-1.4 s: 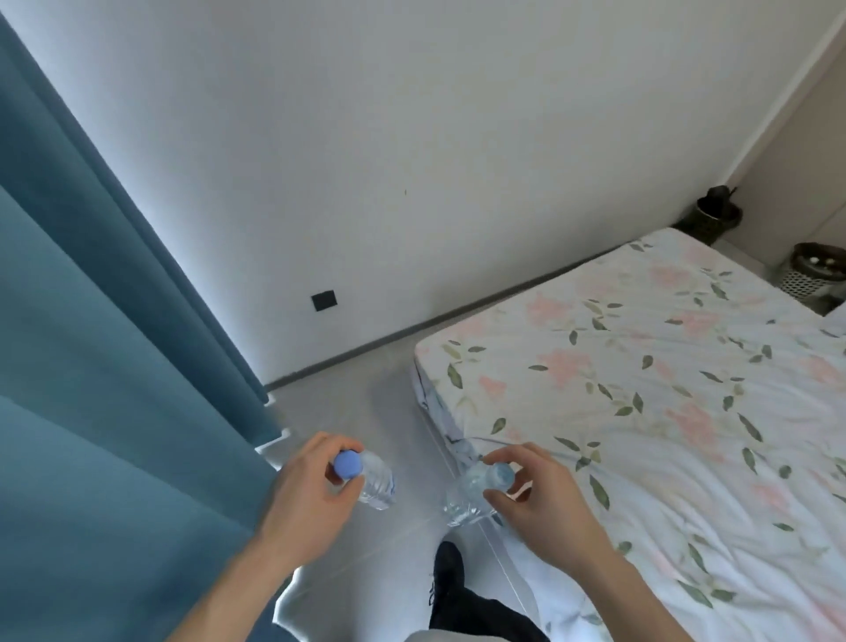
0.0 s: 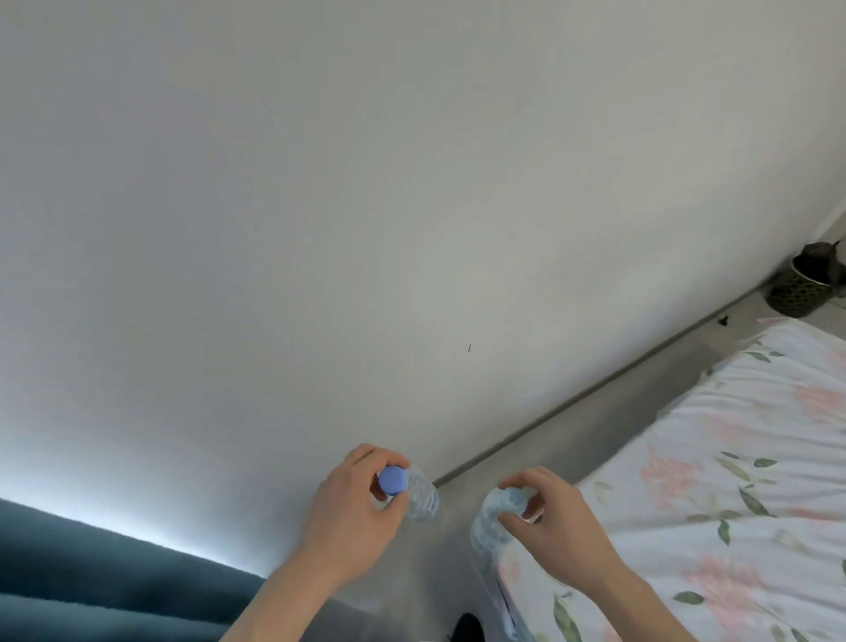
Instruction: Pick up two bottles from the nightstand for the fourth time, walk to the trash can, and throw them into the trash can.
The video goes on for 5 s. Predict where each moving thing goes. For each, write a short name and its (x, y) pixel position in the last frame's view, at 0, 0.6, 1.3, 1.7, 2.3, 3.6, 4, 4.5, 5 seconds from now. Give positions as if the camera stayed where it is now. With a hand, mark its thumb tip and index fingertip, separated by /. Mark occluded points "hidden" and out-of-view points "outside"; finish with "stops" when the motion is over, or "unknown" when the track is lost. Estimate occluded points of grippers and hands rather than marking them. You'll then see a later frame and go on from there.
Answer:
clear bottle with blue cap: (414, 491) (479, 373) (578, 307) (686, 278) (788, 245) outside outside outside outside
pale blue bottle with light blue cap: (498, 518) (533, 428) (611, 363) (715, 337) (815, 294) outside outside outside outside
left hand: (404, 490)/(410, 474) (476, 349)/(484, 342) (577, 284)/(592, 281) (696, 248)/(707, 249) (817, 209)/(829, 213) outside outside outside outside
right hand: (503, 519)/(500, 498) (536, 397)/(538, 380) (627, 327)/(633, 310) (746, 296)/(755, 280) (845, 245)/outside outside outside outside outside

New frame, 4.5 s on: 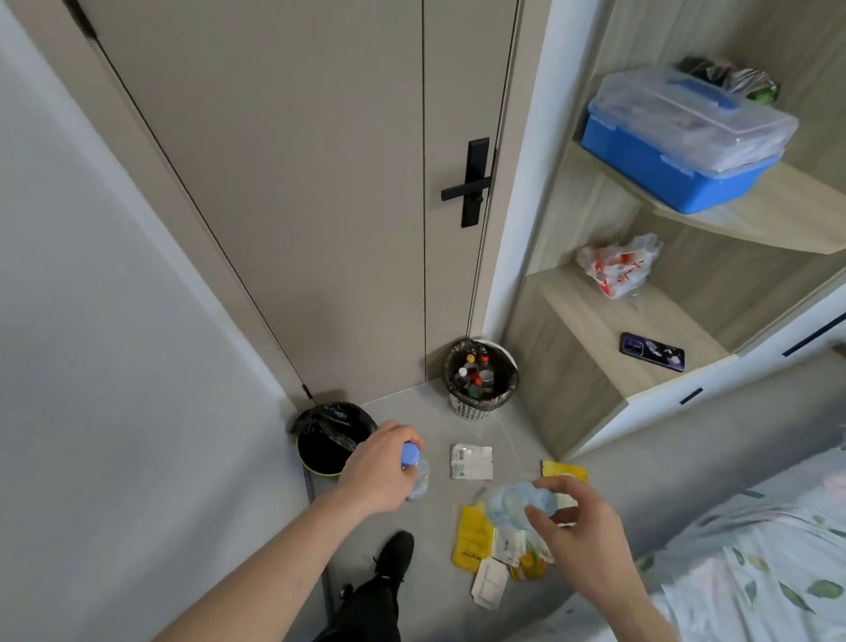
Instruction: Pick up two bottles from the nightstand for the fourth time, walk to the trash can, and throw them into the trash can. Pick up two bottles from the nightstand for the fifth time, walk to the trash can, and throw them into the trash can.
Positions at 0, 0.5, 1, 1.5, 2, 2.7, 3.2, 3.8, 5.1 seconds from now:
clear bottle with blue cap: (416, 474) (435, 372) (475, 349) (475, 362) (463, 380) (467, 375) (467, 375) (467, 375) hidden
pale blue bottle with light blue cap: (518, 506) (521, 416) (542, 408) (502, 382) (493, 388) (485, 383) (485, 383) (485, 383) hidden
left hand: (410, 465)/(421, 448) (434, 354)/(438, 343) (472, 332)/(476, 327) (472, 354)/(475, 352) (460, 374)/(463, 370) (444, 364)/(451, 362) (472, 351)/(485, 351) (591, 482)/(638, 484) unknown
right hand: (526, 507)/(534, 490) (528, 392)/(538, 381) (541, 380)/(550, 367) (505, 370)/(507, 357) (496, 375)/(497, 368) (492, 374)/(491, 367) (505, 386)/(520, 383) (566, 547)/(621, 575) unknown

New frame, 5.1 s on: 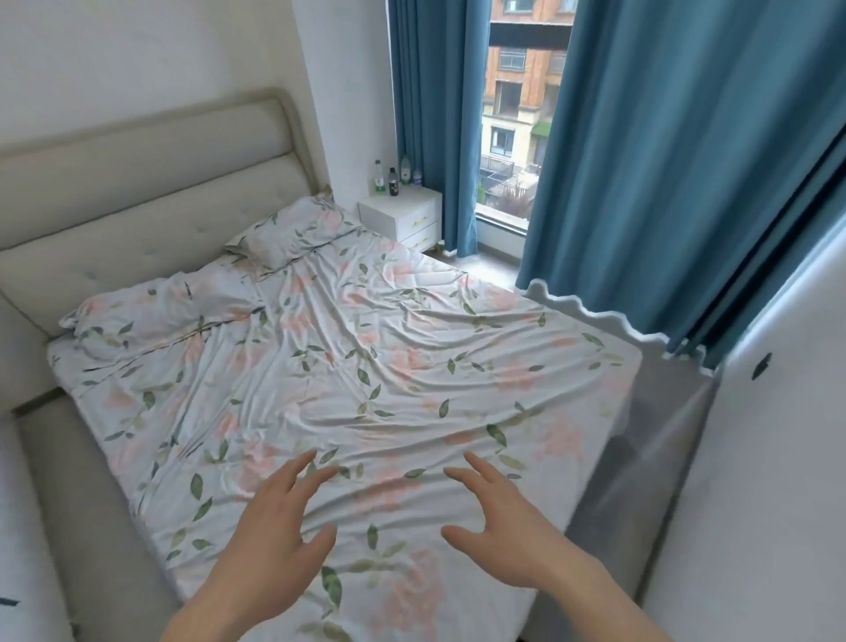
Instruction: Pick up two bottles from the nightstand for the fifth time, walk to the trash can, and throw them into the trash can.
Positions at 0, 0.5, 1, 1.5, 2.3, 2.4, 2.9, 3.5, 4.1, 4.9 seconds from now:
left hand: (337, 517)/(339, 463) (470, 378)/(464, 337) (528, 348)/(516, 306) (572, 262)/(550, 232) (610, 214)/(591, 187) (616, 210)/(597, 186) (651, 183)/(629, 163) (648, 170)/(627, 154) (604, 153)/(583, 140) (501, 140)/(485, 134)
right hand: (444, 523)/(443, 462) (553, 364)/(543, 327) (611, 345)/(600, 308) (643, 263)/(630, 239) (676, 209)/(663, 187) (679, 203)/(664, 184) (697, 180)/(680, 162) (680, 162)/(664, 147) (622, 147)/(603, 139) (524, 134)/(512, 129)

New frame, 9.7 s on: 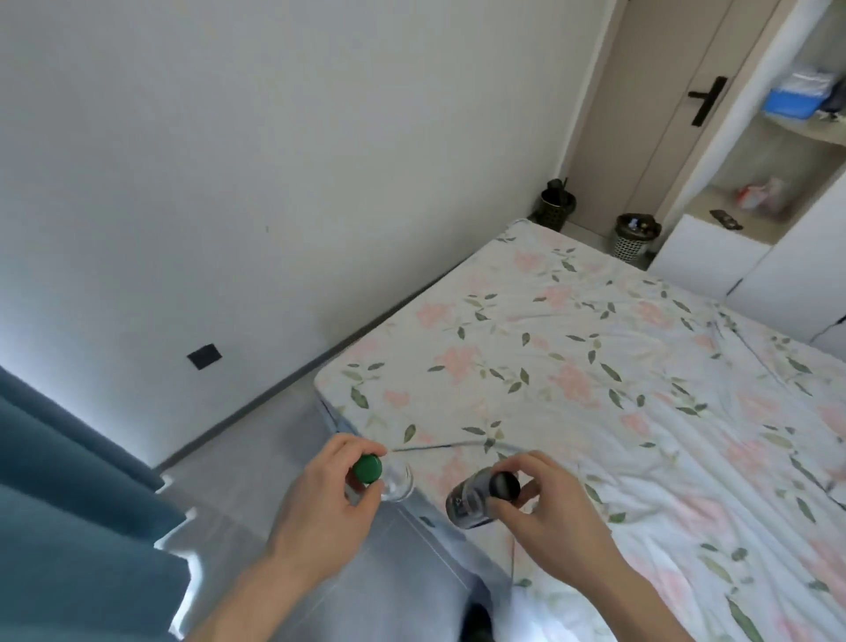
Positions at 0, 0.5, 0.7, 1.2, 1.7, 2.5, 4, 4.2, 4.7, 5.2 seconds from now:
clear bottle with green cap: (387, 477) (235, 378) (192, 352) (155, 249) (224, 174) (319, 138) (534, 101) (540, 104) (565, 110) (599, 95)
dark bottle with black cap: (478, 498) (348, 364) (290, 321) (220, 241) (271, 188) (331, 153) (535, 101) (547, 106) (572, 108) (602, 91)
left hand: (381, 483)/(388, 459) (237, 392)/(233, 371) (192, 362)/(188, 342) (159, 253)/(160, 239) (223, 178)/(228, 166) (318, 138)/(325, 129) (536, 95)/(543, 91) (542, 96)/(549, 91) (568, 101)/(574, 98) (602, 86)/(608, 83)
right hand: (490, 504)/(491, 485) (357, 379)/(352, 368) (304, 343)/(299, 333) (248, 259)/(246, 247) (287, 205)/(287, 194) (341, 164)/(345, 157) (536, 114)/(542, 109) (550, 114)/(555, 109) (573, 119)/(578, 114) (602, 101)/(608, 95)

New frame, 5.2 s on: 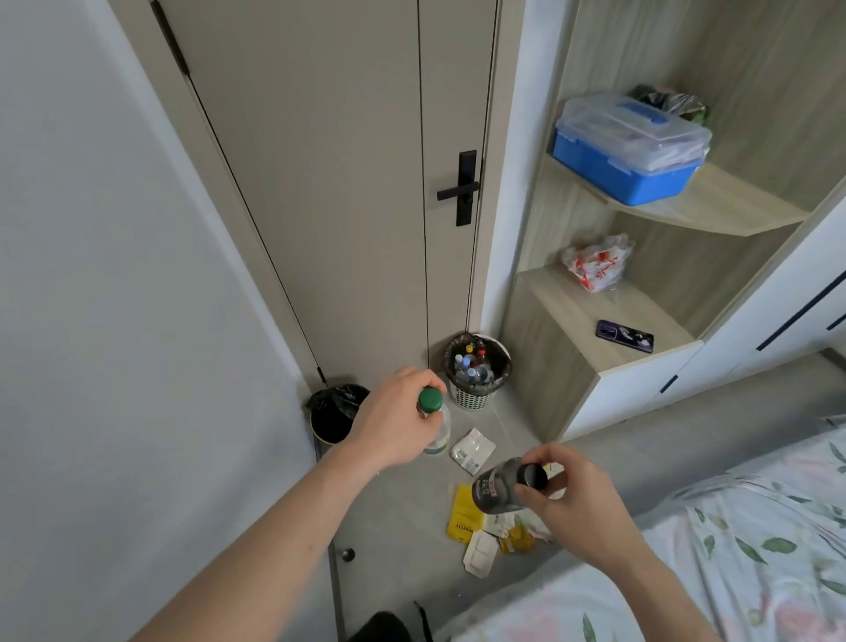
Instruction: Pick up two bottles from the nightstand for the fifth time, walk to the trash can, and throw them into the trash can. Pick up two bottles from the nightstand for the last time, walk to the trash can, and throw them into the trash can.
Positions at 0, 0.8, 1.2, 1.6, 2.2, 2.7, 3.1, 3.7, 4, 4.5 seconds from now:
clear bottle with green cap: (434, 422) (408, 340) (432, 320) (458, 314) (473, 342) (468, 354) stops
dark bottle with black cap: (505, 486) (467, 356) (487, 338) (497, 331) (494, 347) (491, 357) (485, 359) (477, 368) (477, 368) hidden
left hand: (435, 413)/(443, 396) (406, 320)/(412, 313) (431, 297)/(440, 292) (457, 299)/(464, 297) (469, 336)/(474, 334) (462, 348)/(472, 341) (454, 348)/(463, 343) (458, 340)/(473, 338) (485, 366)/(506, 361) (539, 436)/(582, 442)
right hand: (518, 492)/(523, 474) (462, 347)/(470, 337) (483, 329)/(488, 324) (497, 322)/(501, 320) (489, 341)/(494, 342) (486, 351)/(490, 350) (482, 359)/(483, 357) (482, 369)/(495, 365) (498, 411)/(524, 406) (533, 514)/(587, 532)

